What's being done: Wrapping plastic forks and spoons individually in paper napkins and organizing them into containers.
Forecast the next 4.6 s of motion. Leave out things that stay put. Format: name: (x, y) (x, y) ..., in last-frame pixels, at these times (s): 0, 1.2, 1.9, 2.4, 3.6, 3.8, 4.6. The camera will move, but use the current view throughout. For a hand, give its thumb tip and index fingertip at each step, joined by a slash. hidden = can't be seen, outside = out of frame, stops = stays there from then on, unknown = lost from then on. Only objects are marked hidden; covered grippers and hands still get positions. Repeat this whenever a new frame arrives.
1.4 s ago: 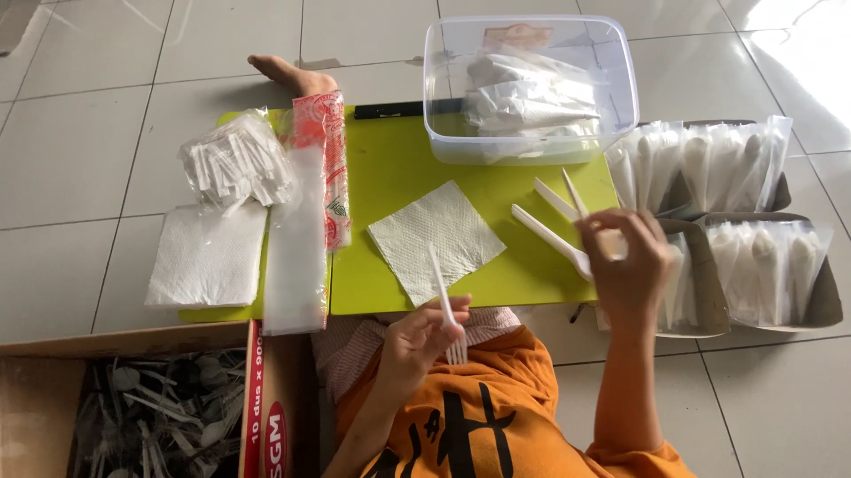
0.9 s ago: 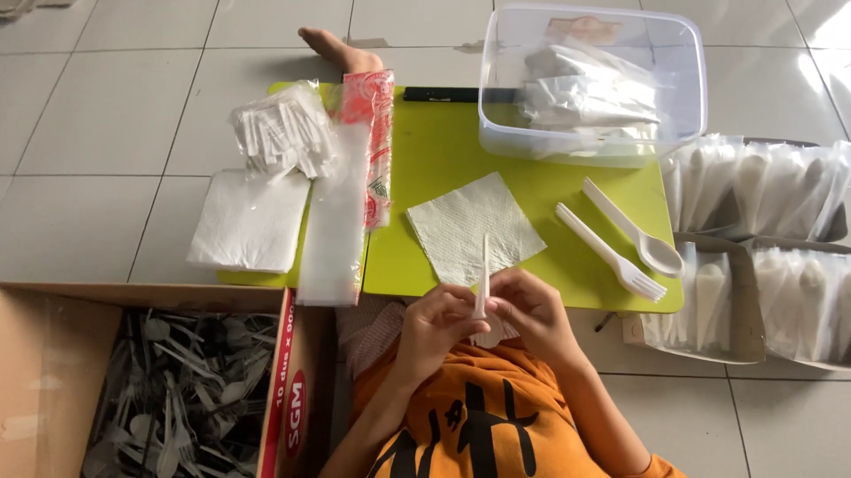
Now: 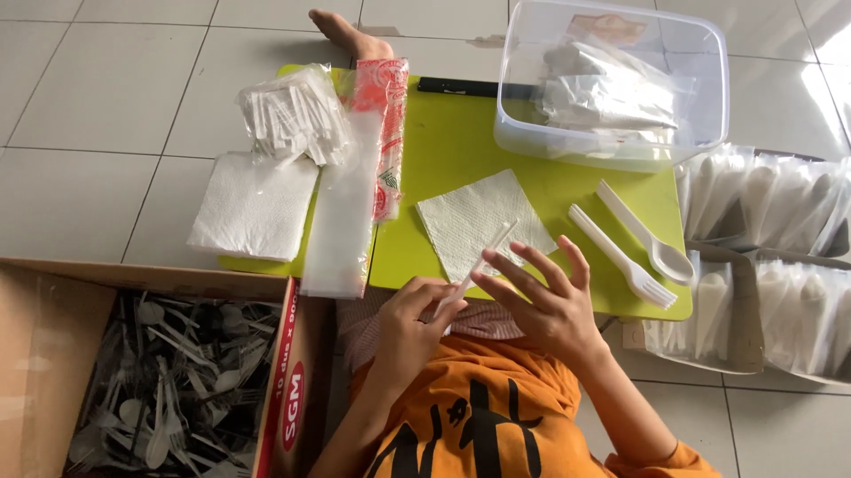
white plastic fork: (465, 283) (451, 307) (450, 290) (440, 283) (498, 264) (495, 276) (497, 266)
white plastic spoon: (473, 272) (451, 258) (441, 279) (433, 284) (498, 268) (495, 278) (497, 267)
left hand: (468, 304)/(462, 291) (432, 278)/(441, 266) (430, 288)/(438, 272) (433, 296)/(439, 271) (439, 248)/(448, 231) (472, 285)/(482, 278) (469, 268)/(478, 267)
right hand: (493, 281)/(478, 277) (462, 321)/(448, 318) (459, 279)/(445, 268) (455, 277)/(452, 268) (533, 273)/(516, 258) (510, 279)/(496, 268) (560, 267)/(557, 260)

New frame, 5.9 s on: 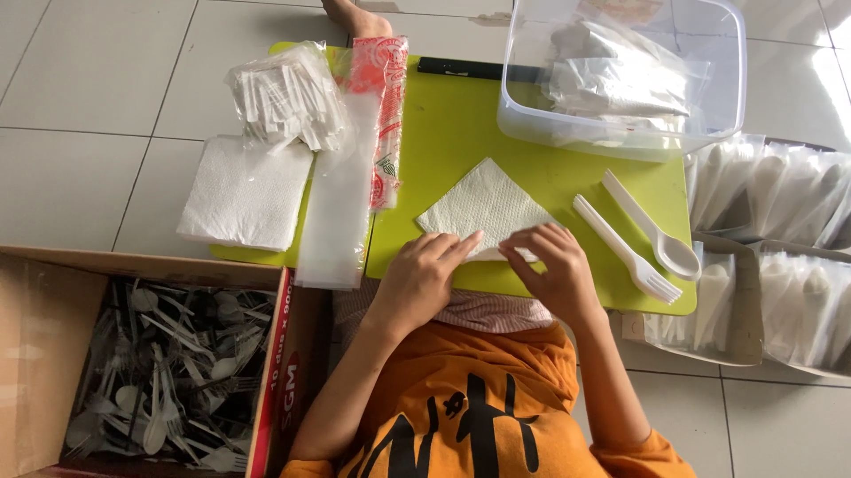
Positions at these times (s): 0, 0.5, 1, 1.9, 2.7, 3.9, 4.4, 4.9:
white paper napkin: (487, 216) (488, 213) (488, 216) (478, 222) (479, 239) (473, 247) (472, 250) (469, 240)
left hand: (452, 259)/(479, 240) (451, 264)/(467, 259) (447, 264)/(469, 257) (453, 252)/(449, 224) (436, 271)/(434, 247) (434, 269)/(427, 242) (425, 259)/(421, 250) (424, 263)/(426, 242)
right hand: (503, 251)/(503, 246) (487, 254)/(493, 242) (490, 274)/(493, 250) (505, 257)/(500, 244) (522, 251)/(507, 239) (529, 242)/(519, 231) (531, 243)/(520, 234) (528, 230)/(517, 225)

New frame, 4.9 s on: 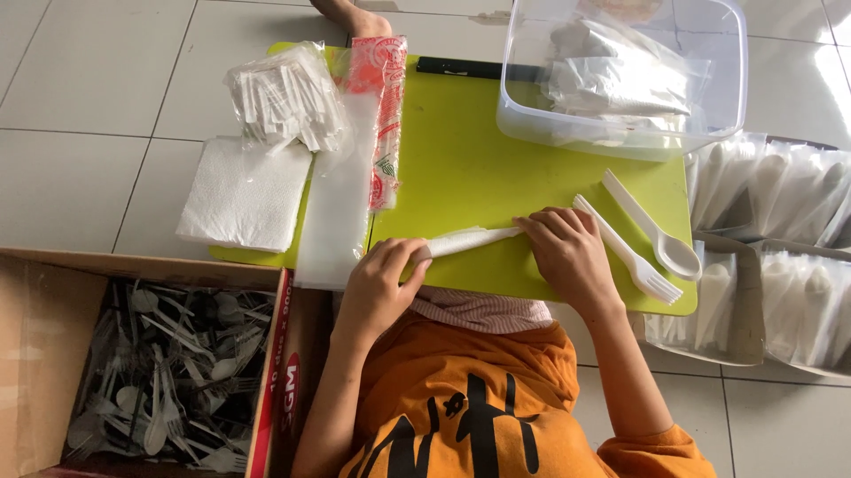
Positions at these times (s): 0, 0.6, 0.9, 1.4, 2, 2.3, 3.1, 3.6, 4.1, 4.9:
white paper napkin: (469, 240) (464, 247) (463, 259) (464, 225) (420, 125) (415, 123) (406, 136) stops
white paper napkin: hidden hidden hidden hidden hidden hidden (240, 196) (248, 236) (318, 233) (497, 244)
left hand: (425, 263)/(426, 243) (431, 281)/(432, 265) (431, 298)/(441, 290) (468, 273)/(472, 266) (430, 171)/(432, 162) (426, 174)/(427, 159) (292, 229)/(282, 221) (265, 255)/(269, 247) (344, 305)/(334, 293) (443, 230)/(453, 221)
right hand: (528, 231)/(517, 226) (520, 221)/(514, 226) (507, 217)/(500, 215) (522, 226)/(514, 189) (514, 238)/(509, 204) (505, 240)/(496, 205) (403, 286)/(390, 275) (394, 287)/(378, 270) (367, 382)/(415, 267) (569, 266)/(578, 255)

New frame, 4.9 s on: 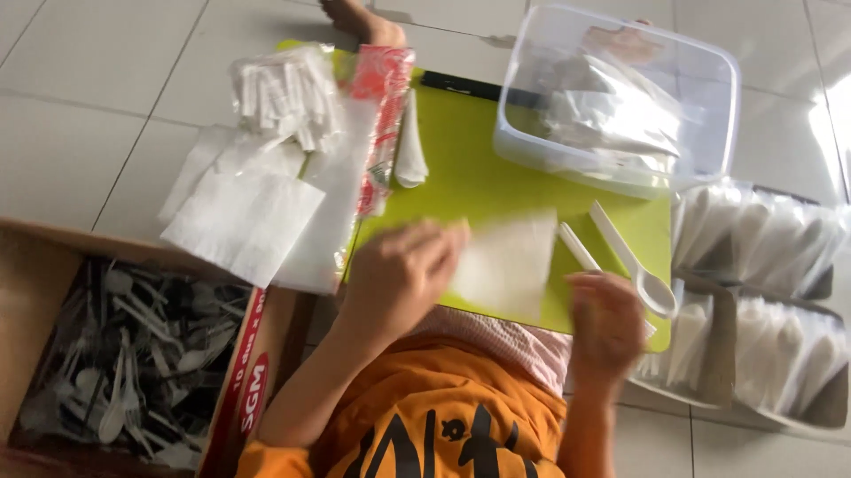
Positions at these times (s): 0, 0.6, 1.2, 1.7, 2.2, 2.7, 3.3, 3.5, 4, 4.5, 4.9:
white paper napkin: (503, 263) (482, 214) (481, 224) stops
white plastic fork: hidden (599, 262) (591, 275) (538, 296) (549, 301) (529, 287) (514, 275) (509, 262) (545, 270) (554, 298) (562, 290)
white plastic spoon: hidden hidden hidden (634, 252) (592, 269) (559, 272) (521, 273) (518, 272) (543, 274) (549, 284) (562, 287)
left hand: (449, 242)/(459, 234) (497, 268)/(487, 249) (534, 304)/(530, 265) (538, 302)/(544, 288) (557, 313)/(550, 294) (531, 292)/(517, 269) (524, 284)/(511, 267) (527, 279)/(512, 273) (530, 317)/(526, 280) (499, 297)/(509, 278) (501, 303)/(512, 276)
right hand: (568, 289)/(578, 279) (601, 272)/(609, 263) (598, 283)/(601, 287) (640, 254)/(654, 254) (594, 283)/(601, 279) (567, 299)/(563, 289) (518, 313)/(525, 281) (501, 312)/(515, 281) (529, 297)/(545, 266) (509, 303)/(517, 277) (526, 301)/(530, 287)

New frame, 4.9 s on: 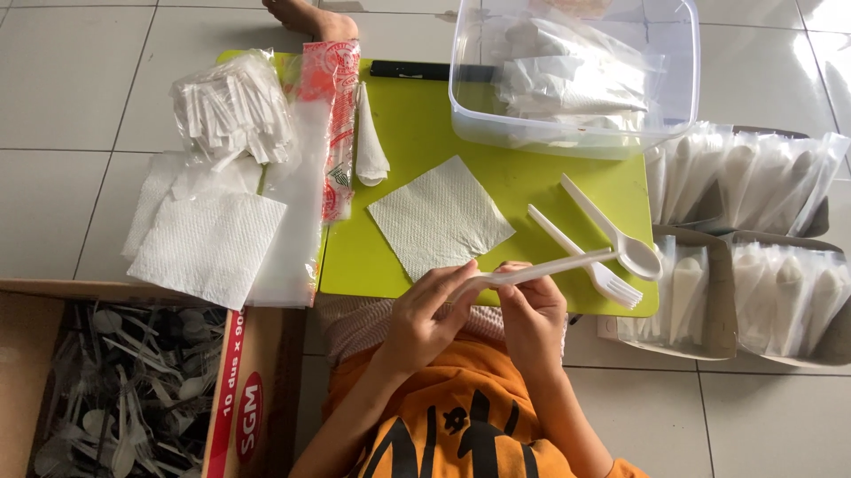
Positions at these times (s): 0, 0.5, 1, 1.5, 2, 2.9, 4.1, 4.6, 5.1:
white paper napkin: (440, 219) (440, 219) (440, 219) (440, 219) (440, 219) (466, 230) stops
white plastic fork: (532, 272) (495, 269) (500, 269) (494, 273) (474, 270) (495, 270) (469, 263) stops
white plastic spoon: (532, 270) (490, 259) (497, 265) (491, 276) (471, 272) (493, 270) (469, 266) stops
left hand: (473, 293)/(477, 266) (443, 283)/(454, 263) (443, 289)/(449, 258) (437, 286)/(448, 269) (435, 280)/(438, 252) (431, 239)/(433, 215) (434, 270)/(449, 261) stops
right hand: (498, 288)/(502, 273) (529, 265)/(537, 235) (536, 264)/(558, 233) (539, 261)/(551, 246) (513, 272)/(507, 262) (532, 265)/(524, 256) (525, 263)/(516, 254) (520, 262)/(514, 254) (514, 268)/(508, 256)

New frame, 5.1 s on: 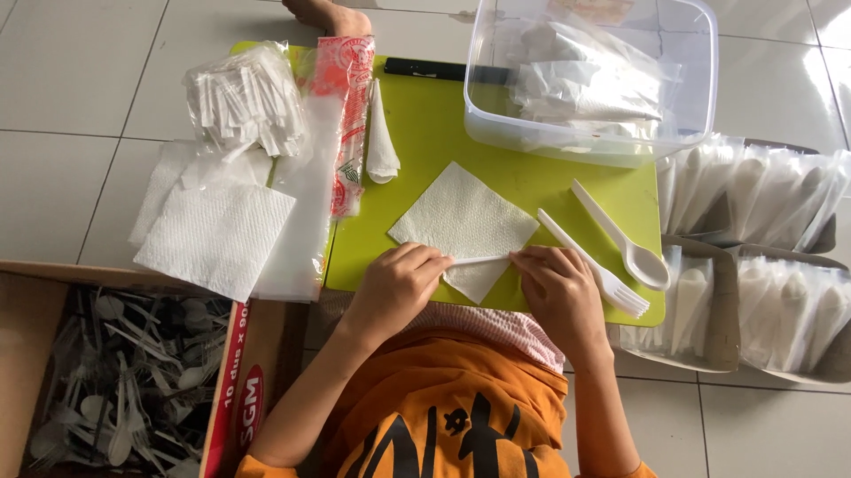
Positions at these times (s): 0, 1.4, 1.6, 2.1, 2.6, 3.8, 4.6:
white paper napkin: (464, 230) (460, 216) (464, 224) (470, 231) (469, 236) (459, 254) (454, 265)
left hand: (434, 266)/(448, 261) (432, 267)/(446, 266) (432, 279)/(449, 272) (427, 272)/(430, 260) (422, 276)/(430, 254) (403, 265)/(410, 250) (407, 281)/(408, 264)
right hand: (519, 271)/(513, 258) (468, 256)/(471, 243) (470, 283)/(474, 263) (489, 275)/(476, 262) (491, 271)/(482, 265) (503, 264)/(496, 256) (508, 261)/(503, 248)

